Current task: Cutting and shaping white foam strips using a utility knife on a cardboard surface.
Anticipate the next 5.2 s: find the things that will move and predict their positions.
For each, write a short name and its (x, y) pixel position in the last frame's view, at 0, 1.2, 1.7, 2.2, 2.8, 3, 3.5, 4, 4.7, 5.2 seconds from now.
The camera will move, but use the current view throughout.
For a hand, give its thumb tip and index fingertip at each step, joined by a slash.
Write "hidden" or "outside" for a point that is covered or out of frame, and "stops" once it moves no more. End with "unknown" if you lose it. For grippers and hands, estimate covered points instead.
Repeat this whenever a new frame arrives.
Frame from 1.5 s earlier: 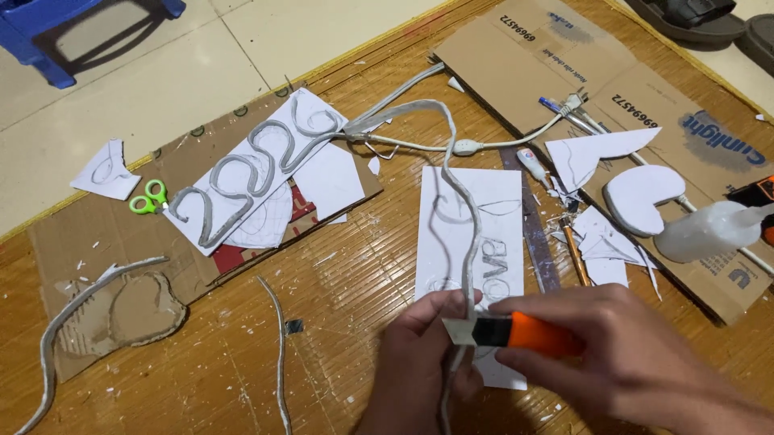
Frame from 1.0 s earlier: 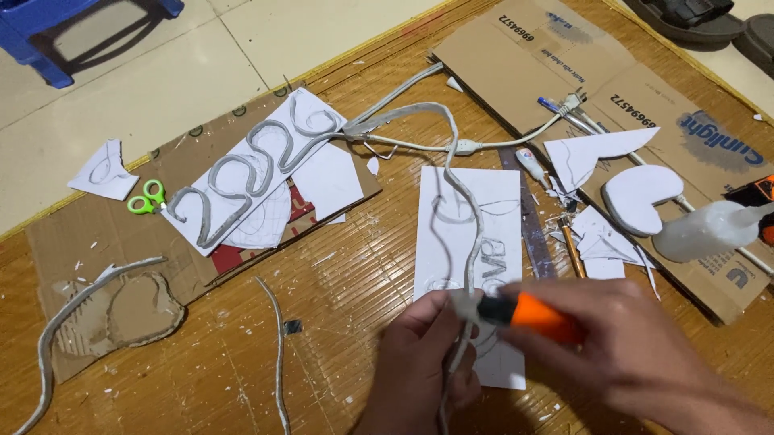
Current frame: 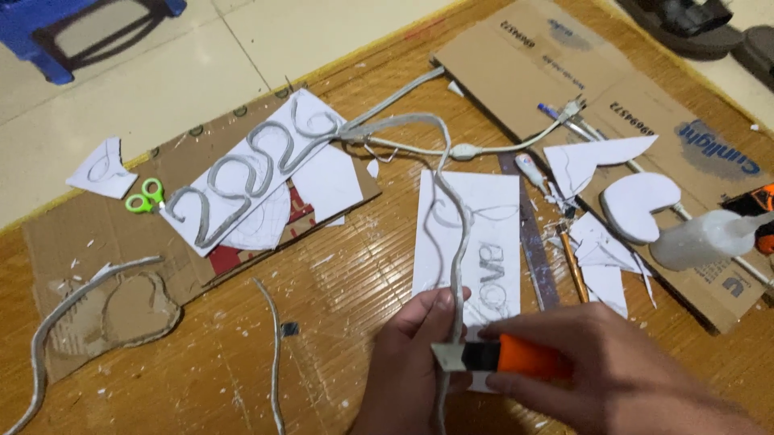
orange utility knife: (508, 356) (509, 360) (509, 361) (519, 326) (527, 312) (528, 313) (529, 321) stops
long grey-white flexible strip: (457, 199) (459, 201) (459, 201) (467, 186) (482, 179) (476, 173) (477, 173) (481, 171) (463, 166) (460, 165)
left hand: (441, 300)/(469, 299) (441, 296)/(468, 283) (442, 297)/(469, 272) (456, 327)/(481, 268) (474, 327)/(487, 281) (477, 325)/(491, 272) (483, 328)/(491, 271) (480, 326)/(489, 271) (475, 330)/(480, 275) (472, 325)/(476, 273)
right hand: (502, 392)/(485, 358) (508, 385)/(495, 368) (509, 371)/(498, 368) (505, 355)/(499, 344) (517, 330)/(500, 304) (520, 333)/(493, 287) (514, 345)/(481, 306) (519, 346)/(494, 304) (497, 340)/(472, 316) (511, 345)/(485, 304)

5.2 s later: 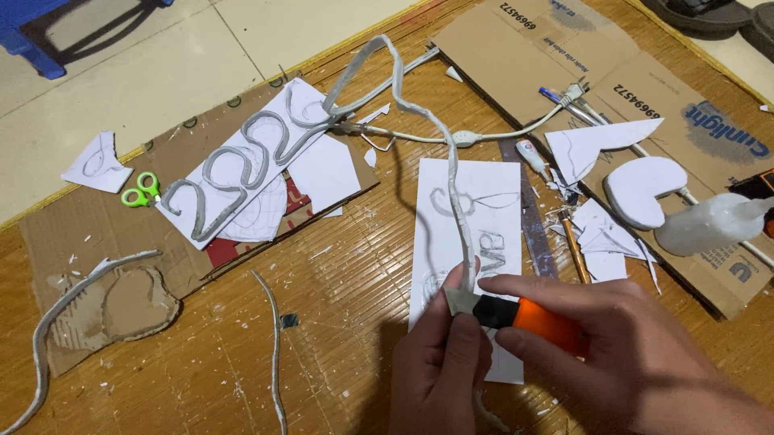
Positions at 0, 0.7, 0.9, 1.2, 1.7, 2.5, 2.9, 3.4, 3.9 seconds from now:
orange utility knife: (522, 317) (520, 316) (520, 316) (524, 322) (524, 322) (514, 317) (517, 307) (509, 307) (510, 312)
long grey-white flexible strip: (453, 157) (455, 157) (457, 157) (457, 160) (460, 160) (470, 169) (473, 172) (496, 177) (496, 177)
left hand: (467, 320)/(471, 267) (465, 320)/(464, 268) (467, 320)/(467, 270) (471, 328)/(471, 270) (474, 329)/(478, 273) (464, 323)/(476, 284) (467, 306)/(479, 290) unknown
right hand: (507, 339)/(481, 298) (506, 343)/(479, 309) (507, 349)/(482, 307) (502, 341)/(472, 322) (507, 343)/(472, 331) (499, 346)/(471, 322) (504, 332)/(476, 308) (496, 326)/(500, 343) (489, 328)/(504, 355)

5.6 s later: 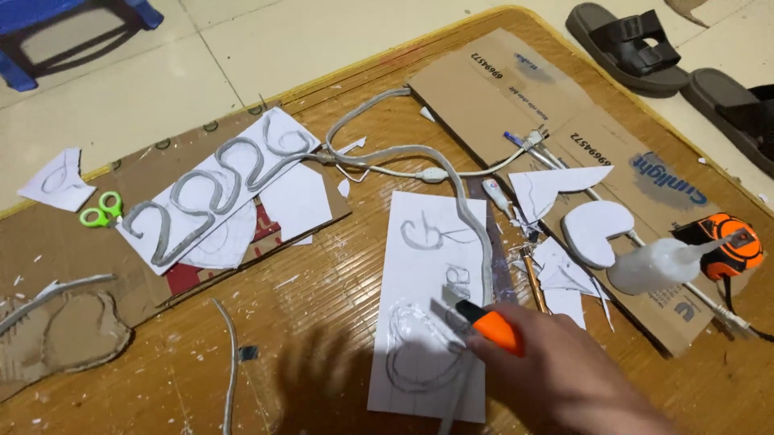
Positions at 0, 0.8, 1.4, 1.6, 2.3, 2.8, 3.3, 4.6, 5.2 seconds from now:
orange utility knife: (486, 323) (467, 321) (474, 317) (472, 328) (487, 303) (461, 327) (456, 326) (445, 336) (440, 336)
long grey-white flexible strip: (463, 205) (459, 205) (475, 198) (467, 182) (471, 208) (480, 210) (485, 213) (491, 216) (494, 215)
left hand: (344, 355)/(341, 333) (464, 393)/(456, 371) (455, 373)/(467, 394) (467, 399)/(492, 392) (395, 322)/(416, 311) (399, 317)/(417, 307) (403, 324)/(429, 302) (395, 321)/(425, 306) (387, 317)/(401, 360)
right hand: (464, 343)/(466, 312) (465, 356)/(464, 340) (453, 346)/(444, 322) (460, 361)/(452, 316) (486, 328)/(464, 290) (455, 345)/(432, 316) (455, 351)/(442, 314) (439, 357)/(426, 334) (428, 357)/(421, 339)

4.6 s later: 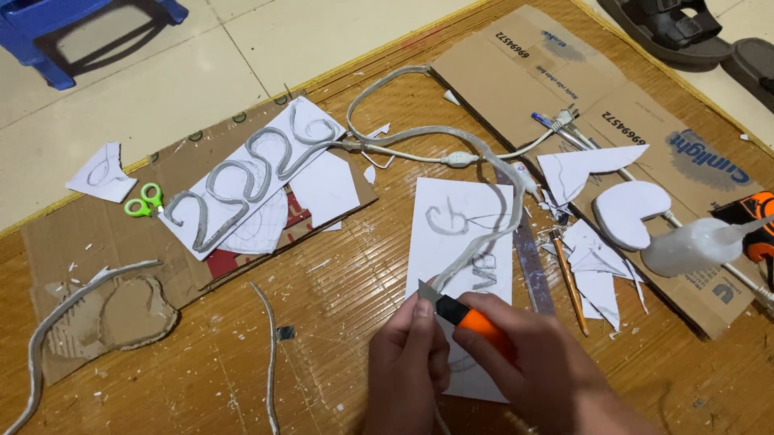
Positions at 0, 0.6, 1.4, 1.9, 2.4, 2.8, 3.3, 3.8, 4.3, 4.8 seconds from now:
orange utility knife: (472, 321) (466, 320) (472, 325) (482, 315) (480, 321) (485, 313) (486, 314) (487, 312) (477, 323) (478, 336)
left hand: (421, 306)/(451, 291) (412, 302)/(427, 345) (421, 320)/(448, 282) (437, 313)/(466, 290) (425, 310)/(450, 287) (416, 309)/(434, 279) (420, 305)/(437, 270) (417, 298)/(443, 276) (419, 307)/(438, 306) (426, 313)/(456, 304)
right hand: (466, 341)/(452, 319) (454, 341)/(447, 324) (459, 338)/(445, 329) (470, 330)/(456, 313) (465, 339)/(452, 314) (472, 339)/(455, 305) (469, 333)/(455, 309) (475, 332)/(460, 308) (471, 345)/(455, 319) (464, 352)/(435, 312)

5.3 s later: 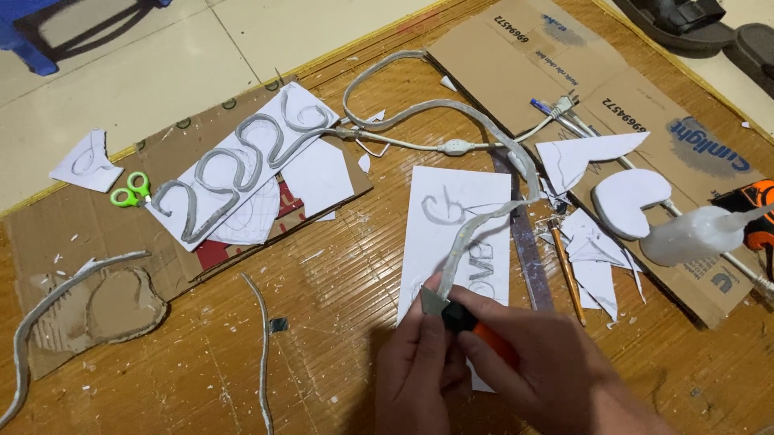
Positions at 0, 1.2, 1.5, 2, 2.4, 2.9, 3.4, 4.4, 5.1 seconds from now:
long grey-white flexible strip: (532, 184) (539, 185) (540, 185) (536, 189) (522, 191) (520, 191) (519, 193) (506, 189) (521, 192)
left hand: (432, 316)/(451, 270) (431, 316)/(455, 286) (430, 315)/(451, 279) (431, 311)/(455, 281) (446, 303)/(430, 264) (442, 298)/(380, 250) (420, 285)/(362, 241) (435, 301)/(409, 236) (391, 275)/(429, 302)
right hand: (468, 346)/(440, 291) (471, 350)/(445, 316) (468, 348)/(449, 334) (470, 347)/(447, 312) (463, 338)/(450, 293) (469, 344)/(465, 286) (467, 340)/(464, 282) (454, 363)/(456, 356) (469, 354)/(481, 368)

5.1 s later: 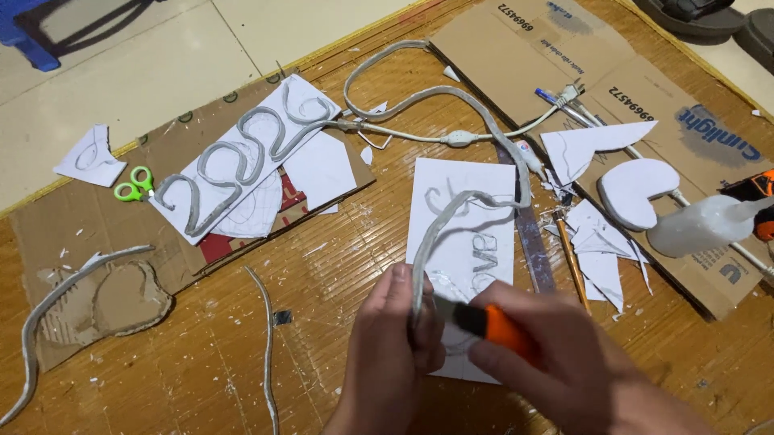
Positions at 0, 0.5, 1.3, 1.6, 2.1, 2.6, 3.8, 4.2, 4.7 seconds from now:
orange utility knife: (491, 324) (476, 340) (476, 340) (478, 349) (484, 349) (484, 349) (491, 355) (500, 352) (497, 358)
long grey-white flexible strip: (524, 184) (526, 188) (532, 193) (532, 194) (545, 197) stops
left hand: (392, 269)/(430, 296) (403, 271)/(446, 290) (416, 284)/(447, 312) (426, 290)/(454, 320) (424, 266)/(459, 309) (432, 271)/(467, 315) (437, 294)/(467, 332) (440, 294)/(475, 328) (436, 296)/(468, 332)
right hand: (470, 349)/(482, 363) (463, 358)/(453, 320) (462, 357)/(451, 342) (459, 367)/(466, 363) (456, 363)/(457, 356) (453, 361)/(453, 353) (455, 361)/(451, 349) (470, 367)/(449, 347) (462, 368)/(457, 362)

